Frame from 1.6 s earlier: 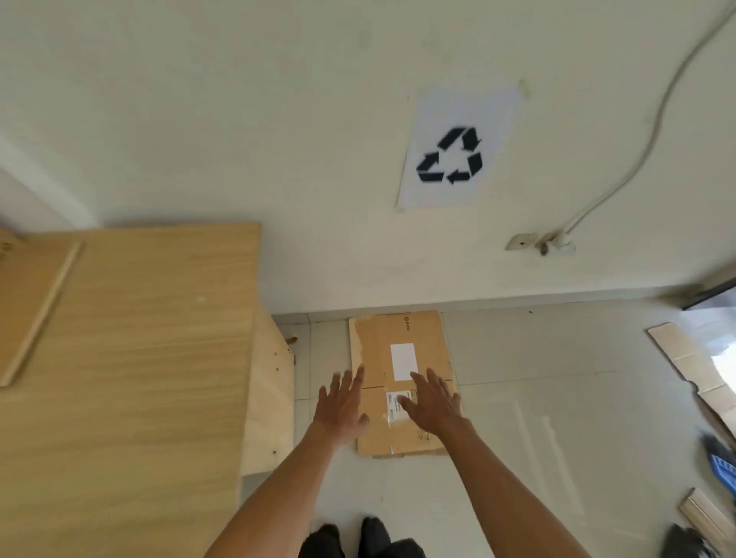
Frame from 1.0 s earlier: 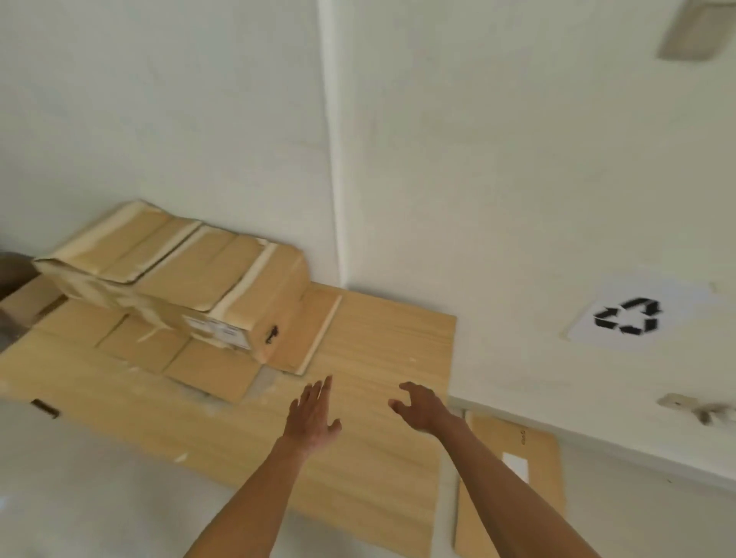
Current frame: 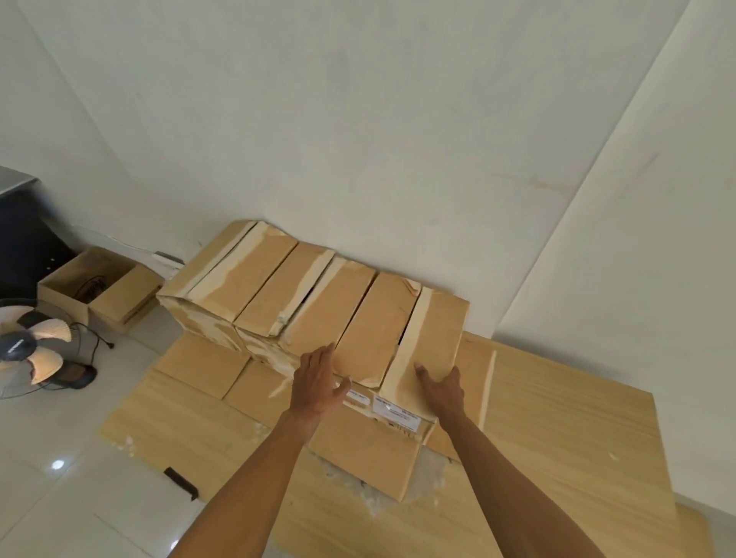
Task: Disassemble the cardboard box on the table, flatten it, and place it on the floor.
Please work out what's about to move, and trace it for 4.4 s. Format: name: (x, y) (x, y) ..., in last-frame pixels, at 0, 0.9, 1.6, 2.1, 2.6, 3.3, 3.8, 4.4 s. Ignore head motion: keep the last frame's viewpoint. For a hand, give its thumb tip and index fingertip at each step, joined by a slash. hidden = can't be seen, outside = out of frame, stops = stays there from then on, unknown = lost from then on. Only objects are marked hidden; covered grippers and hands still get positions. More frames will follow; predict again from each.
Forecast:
cardboard box with white shipping labels: (399, 351) (492, 444) (478, 439) (481, 425) (491, 425) (477, 452) (477, 447) (473, 432)
left hand: (348, 381)/(331, 349) (460, 430)/(425, 382) (532, 455)/(460, 387) (425, 400)/(414, 379) (538, 454)/(512, 437) outside/(500, 485) outside/(491, 487) (469, 543)/(471, 473)
right hand: (415, 362)/(448, 369) (532, 485)/(558, 485) (503, 473)/(581, 450) (564, 464)/(595, 435) (651, 528)/(645, 534) (560, 492)/(606, 453) (525, 480)/(525, 439) (559, 402)/(589, 358)

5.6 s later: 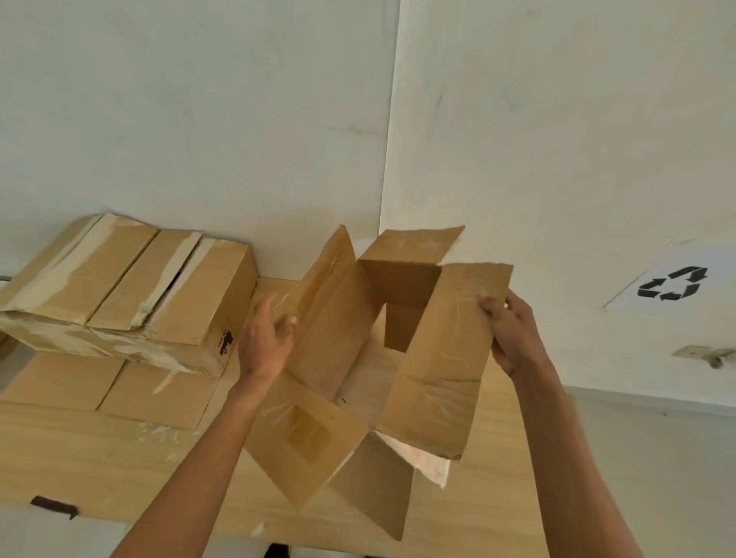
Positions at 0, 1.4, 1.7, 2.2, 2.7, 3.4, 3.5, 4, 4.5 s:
cardboard box with white shipping labels: (379, 362) (408, 341) (402, 368) (420, 372) (419, 375) (413, 386) (416, 384) (417, 393) (404, 427)
left hand: (296, 315)/(276, 297) (382, 268)/(409, 223) (378, 299)/(397, 261) (401, 300)/(412, 266) (377, 306)/(394, 275) (437, 370)/(419, 300) (445, 359)/(422, 295) (401, 336)/(407, 321) (356, 396)/(328, 373)
right hand: (483, 293)/(475, 288) (488, 292)/(486, 288) (471, 291)/(476, 300) (492, 323)/(476, 338) (502, 332)/(496, 337) (458, 305)/(442, 324) (476, 315)/(476, 327) (450, 359)/(459, 363) (461, 426)/(498, 427)

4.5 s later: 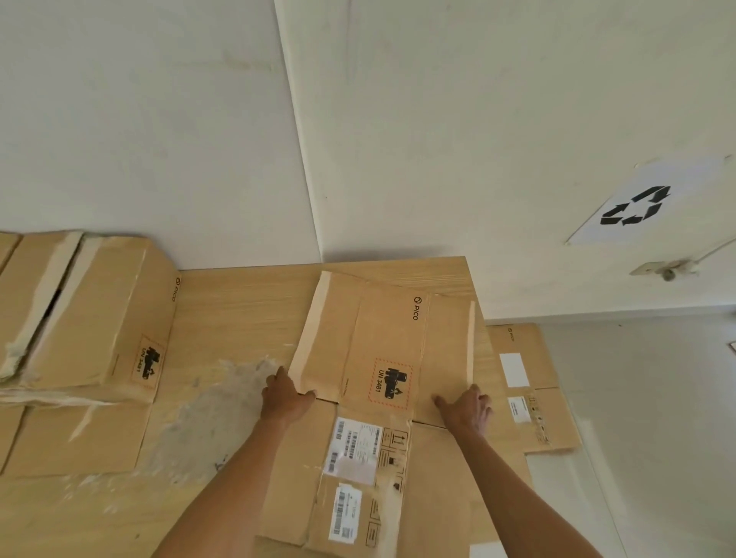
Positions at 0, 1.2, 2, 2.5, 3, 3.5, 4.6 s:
cardboard box with white shipping labels: (374, 414) (364, 448) (505, 506) (679, 418) (653, 388) (542, 396) (533, 394)
left hand: (317, 392)/(282, 371) (301, 391)/(291, 383) (389, 409)/(383, 414) (534, 377)/(531, 386) (562, 377)/(559, 381) (490, 386)/(483, 384) (511, 404)/(489, 385)
right hand: (433, 402)/(472, 394) (425, 378)/(434, 358) (555, 422)/(557, 386) (683, 380)/(674, 360) (661, 370)/(663, 353) (558, 385)/(560, 369) (529, 409)/(537, 385)

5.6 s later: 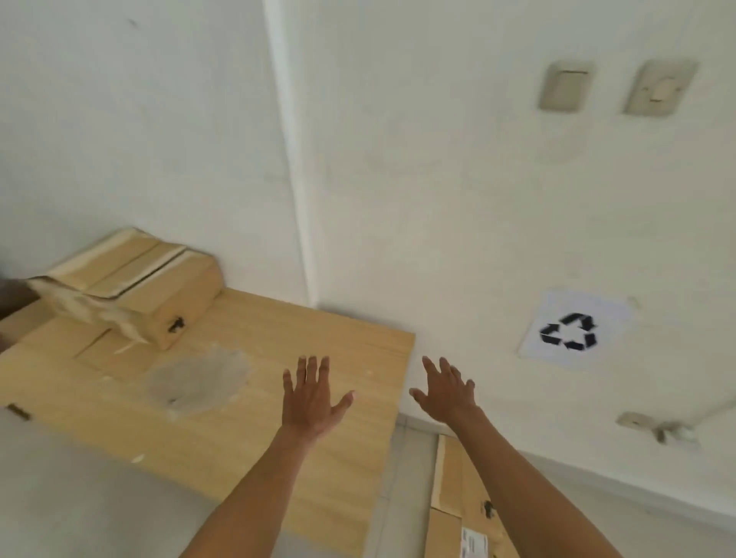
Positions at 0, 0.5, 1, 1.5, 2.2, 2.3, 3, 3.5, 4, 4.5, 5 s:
cardboard box with torn strips and black tape: (155, 297) (155, 297) (155, 297) (152, 290) (180, 308) (188, 312) (241, 326) (233, 329) (227, 338) (215, 331) (237, 339)
left hand: (355, 390)/(325, 357) (136, 391)/(120, 369) (81, 338)/(70, 325) (96, 289)/(99, 278) (136, 294)/(147, 276) (145, 299)/(154, 280) (205, 318)/(209, 294) (207, 323)/(201, 298) (203, 327)/(191, 309) (194, 323)/(189, 307) (194, 314)/(195, 305)
right hand: (412, 388)/(428, 357) (184, 367)/(220, 343) (133, 320)/(172, 304) (138, 292)/(189, 288) (158, 313)/(202, 313) (165, 319)/(207, 318) (232, 335)/(254, 317) (196, 347)/(240, 327) (185, 360)/(223, 350) (201, 341)/(215, 341) (262, 374)/(264, 379)

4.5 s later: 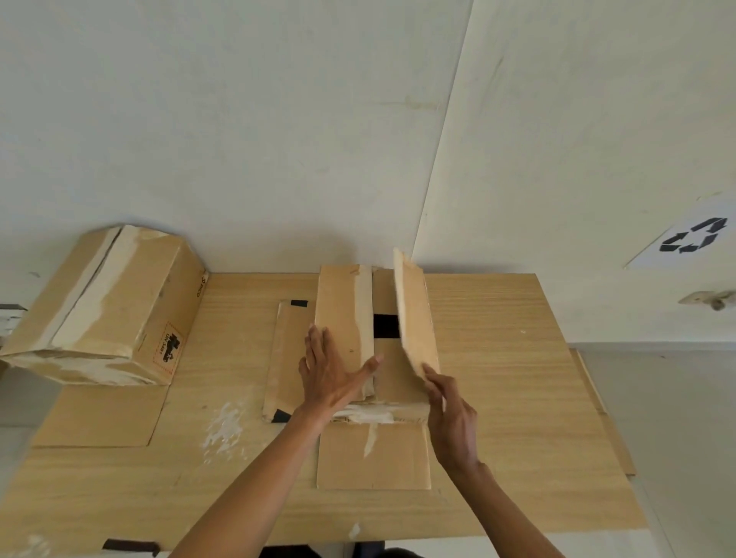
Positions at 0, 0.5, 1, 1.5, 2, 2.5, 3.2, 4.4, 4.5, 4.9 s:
cardboard box with torn strips and black tape: (371, 347) (384, 344) (382, 341) (377, 341) (378, 338) (368, 356) (371, 356) (362, 339) (358, 332) (333, 316)
left hand: (382, 356)/(322, 327) (377, 343)/(328, 322) (381, 364)/(335, 333) (271, 362)/(266, 368) (388, 369)/(364, 339) (415, 435)/(398, 416) (388, 355)/(373, 314) (354, 296)/(336, 268) (355, 297)/(339, 272) (303, 266)/(326, 263)
right hand: (433, 382)/(429, 371) (473, 384)/(463, 386) (441, 370)/(439, 384) (437, 369)/(440, 377) (468, 363)/(462, 376) (447, 362)/(440, 376) (434, 394)/(438, 398) (455, 332)/(456, 323) (452, 318)/(451, 309) (359, 321)/(364, 326)

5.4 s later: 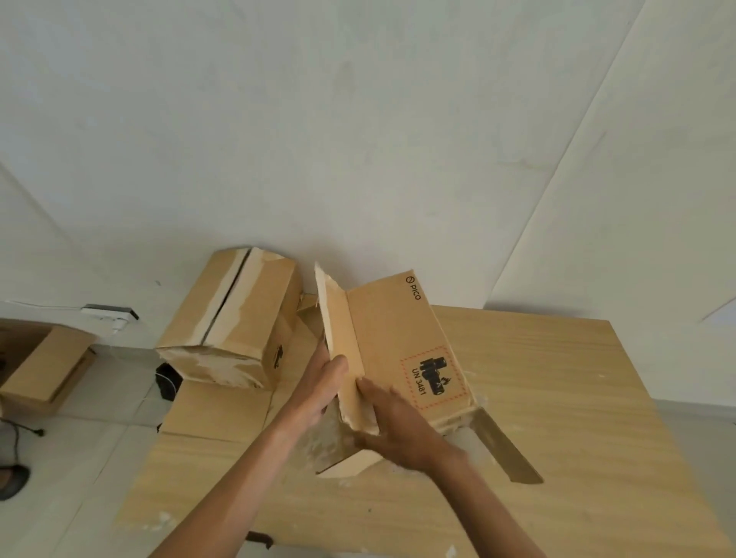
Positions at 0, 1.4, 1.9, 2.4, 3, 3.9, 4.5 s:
cardboard box with torn strips and black tape: (385, 362) (366, 383) (372, 387) (407, 381) (405, 383) (390, 367) (379, 366)
left hand: (343, 366)/(350, 336) (386, 393)/(347, 333) (396, 399)/(353, 330) (438, 347)/(395, 324) (429, 364)/(415, 316) (370, 331)/(376, 296) (378, 368)/(351, 303)
right hand: (346, 438)/(357, 376) (384, 359)/(357, 374) (411, 367)/(408, 382) (439, 352)/(422, 354) (442, 372)/(429, 364) (438, 345)/(438, 349) (416, 346)/(430, 330)

